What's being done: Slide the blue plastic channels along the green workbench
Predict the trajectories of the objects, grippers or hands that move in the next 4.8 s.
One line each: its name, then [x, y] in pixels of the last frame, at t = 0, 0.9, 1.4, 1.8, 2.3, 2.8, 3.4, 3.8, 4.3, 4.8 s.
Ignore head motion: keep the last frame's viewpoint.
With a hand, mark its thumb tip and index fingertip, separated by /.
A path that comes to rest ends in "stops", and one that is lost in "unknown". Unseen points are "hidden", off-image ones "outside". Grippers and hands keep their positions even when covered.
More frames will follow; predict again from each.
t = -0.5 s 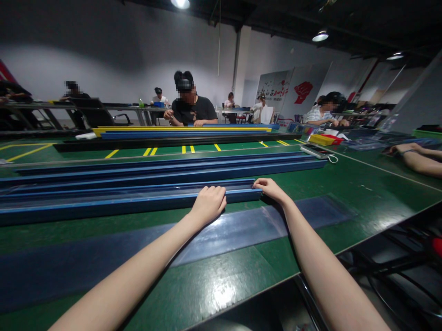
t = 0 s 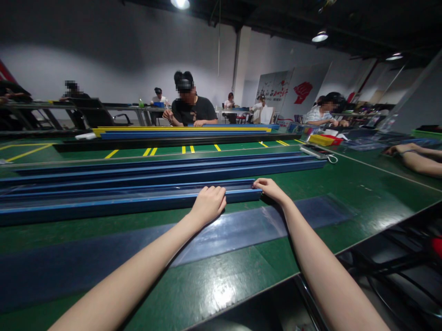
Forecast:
long blue plastic channel: [133, 200] [133, 199] [133, 199] [132, 200] [127, 200] [120, 200] [122, 200] [128, 199] [131, 200] [132, 200]
right hand: [255, 185]/[254, 188] [255, 185]/[254, 189] [255, 185]/[253, 189] [255, 185]/[253, 189] [255, 180]/[256, 187] [232, 197]/[236, 195] [234, 194]/[238, 194] [248, 192]/[252, 194] [246, 193]/[249, 192] [238, 195]/[241, 193]

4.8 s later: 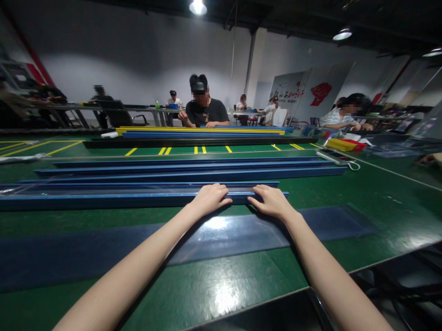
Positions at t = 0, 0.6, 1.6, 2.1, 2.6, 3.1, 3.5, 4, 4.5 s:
right hand: [249, 198]/[252, 196] [249, 198]/[249, 193] [249, 197]/[249, 193] [250, 197]/[249, 193] [250, 197]/[250, 194] [250, 197]/[249, 193] [249, 198]/[248, 193] [242, 200]/[240, 192] [241, 199]/[240, 192]

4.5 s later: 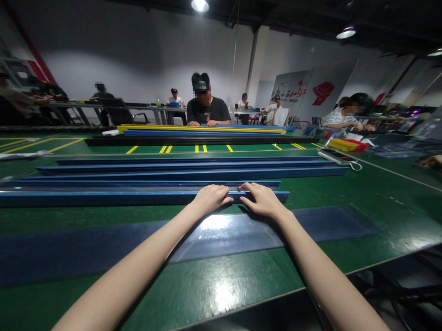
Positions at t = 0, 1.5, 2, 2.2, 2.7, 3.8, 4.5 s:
left hand: [232, 200]/[227, 195] [231, 200]/[224, 196] [231, 200]/[226, 194] [232, 200]/[226, 193] [232, 200]/[225, 193] [227, 200]/[222, 194] [210, 202]/[203, 196]
right hand: [242, 198]/[241, 191] [244, 196]/[245, 192] [244, 196]/[245, 192] [244, 196]/[245, 193] [243, 196]/[248, 196] [244, 196]/[248, 197] [234, 186]/[240, 193]

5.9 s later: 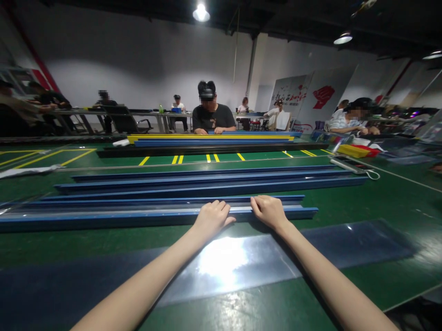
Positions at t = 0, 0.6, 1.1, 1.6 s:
left hand: [233, 220]/[225, 214] [233, 219]/[225, 214] [228, 217]/[220, 213] [225, 215]/[218, 212]

